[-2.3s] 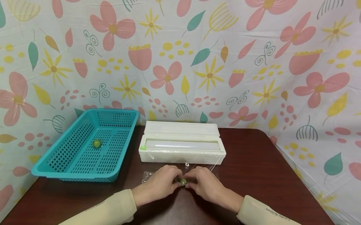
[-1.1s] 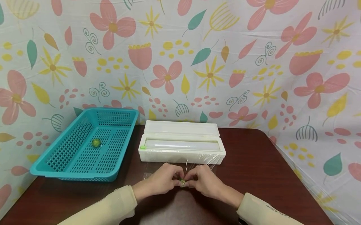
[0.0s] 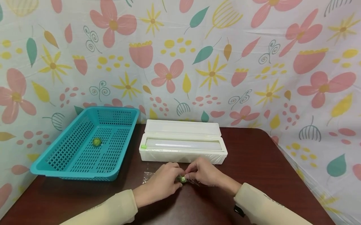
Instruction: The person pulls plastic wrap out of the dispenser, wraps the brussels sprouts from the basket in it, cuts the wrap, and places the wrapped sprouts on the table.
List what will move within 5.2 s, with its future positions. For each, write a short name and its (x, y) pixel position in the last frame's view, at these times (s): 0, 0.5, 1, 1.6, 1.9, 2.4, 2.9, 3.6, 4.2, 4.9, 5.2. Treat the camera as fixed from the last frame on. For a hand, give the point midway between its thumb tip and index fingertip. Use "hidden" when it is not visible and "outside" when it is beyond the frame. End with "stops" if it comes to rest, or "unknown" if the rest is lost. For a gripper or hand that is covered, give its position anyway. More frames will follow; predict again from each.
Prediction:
brussels sprout: (183, 179) (184, 174) (183, 172) (184, 171) (183, 169) (182, 168) stops
sheet of clear plastic wrap: (183, 170) (185, 167) (183, 166) (184, 165) (183, 164) (182, 163) (182, 162) (181, 163) (179, 163) (174, 165) (165, 168)
left hand: (188, 181) (190, 175) (189, 172) (189, 172) (188, 170) (187, 171) (186, 169) (187, 168) (184, 168) (171, 160) (157, 154)
right hand: (190, 178) (192, 173) (190, 177) (189, 174) (188, 172) (187, 169) (189, 170) (189, 168) (189, 167) (187, 163) (177, 156)

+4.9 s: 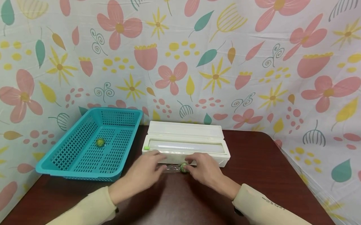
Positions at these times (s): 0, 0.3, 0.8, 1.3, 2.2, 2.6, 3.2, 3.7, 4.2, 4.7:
sheet of clear plastic wrap: (178, 167) (170, 170) stops
green slide cutter tab: (147, 148) (147, 148) (147, 148) (147, 148) (145, 150) (145, 150) (147, 149) (168, 149) (200, 151) (215, 152)
left hand: (173, 162) (160, 156) (149, 148) (151, 146) (153, 146) (155, 146) stops
right hand: (190, 165) (179, 158) (163, 151) (155, 146) (152, 148) (152, 148) (156, 149) (175, 151) (207, 153) (222, 154)

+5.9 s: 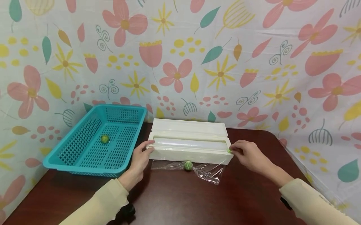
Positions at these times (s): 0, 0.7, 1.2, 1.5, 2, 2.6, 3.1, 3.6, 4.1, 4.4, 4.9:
left hand: (159, 144) (155, 150) (158, 151) (161, 151) (163, 150) (161, 150) (160, 152) (161, 158) (176, 160) (188, 162) (192, 167)
right hand: (236, 151) (237, 157) (231, 158) (229, 158) (230, 159) (230, 158) (230, 163) (232, 173) (228, 169) (213, 164) (201, 170)

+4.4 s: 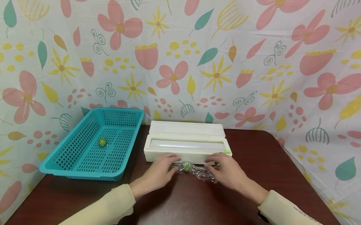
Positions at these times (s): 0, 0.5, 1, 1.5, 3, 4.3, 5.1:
brussels sprout: (187, 167) (188, 167) (188, 168) (187, 172) (187, 186) (187, 185) (185, 187)
sheet of clear plastic wrap: (191, 169) (189, 167) (189, 168) (188, 172) (187, 186) (190, 186) (188, 190)
left hand: (186, 163) (190, 168) (190, 170) (189, 173) (190, 189) (186, 186) (185, 183)
right hand: (211, 165) (199, 172) (199, 171) (198, 174) (196, 189) (203, 190) (203, 202)

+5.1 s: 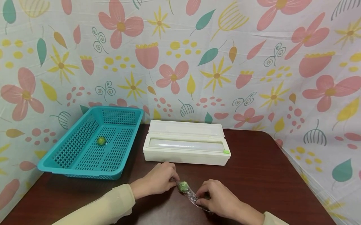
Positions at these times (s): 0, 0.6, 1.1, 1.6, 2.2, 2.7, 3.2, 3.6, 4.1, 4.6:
brussels sprout: (183, 187) (183, 187) (184, 187) (183, 188) (183, 190) stops
sheet of clear plastic wrap: (187, 190) (185, 192) (184, 193) (183, 191) (181, 186) (181, 182) (181, 182) (181, 182) (180, 181) (179, 179)
left hand: (183, 183) (184, 180) (187, 192) (186, 197) (188, 194) (191, 193) (189, 193) (188, 189) stops
right hand: (201, 202) (197, 207) (196, 207) (192, 214) (190, 196) (189, 183) stops

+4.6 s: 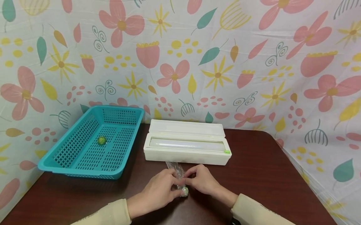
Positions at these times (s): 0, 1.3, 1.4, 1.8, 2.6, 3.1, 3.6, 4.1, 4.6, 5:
sheet of clear plastic wrap: (180, 179) (180, 179) (181, 179) (182, 180) (185, 182) (187, 188) (185, 195) (185, 198) (182, 201) (183, 197)
left hand: (191, 190) (191, 193) (192, 194) (192, 193) (193, 194) (193, 190) (193, 192) (190, 190) (193, 197) (191, 194)
right hand: (188, 181) (188, 175) (188, 174) (188, 174) (192, 179) (191, 191) (191, 197) (193, 197) (190, 195) (190, 193)

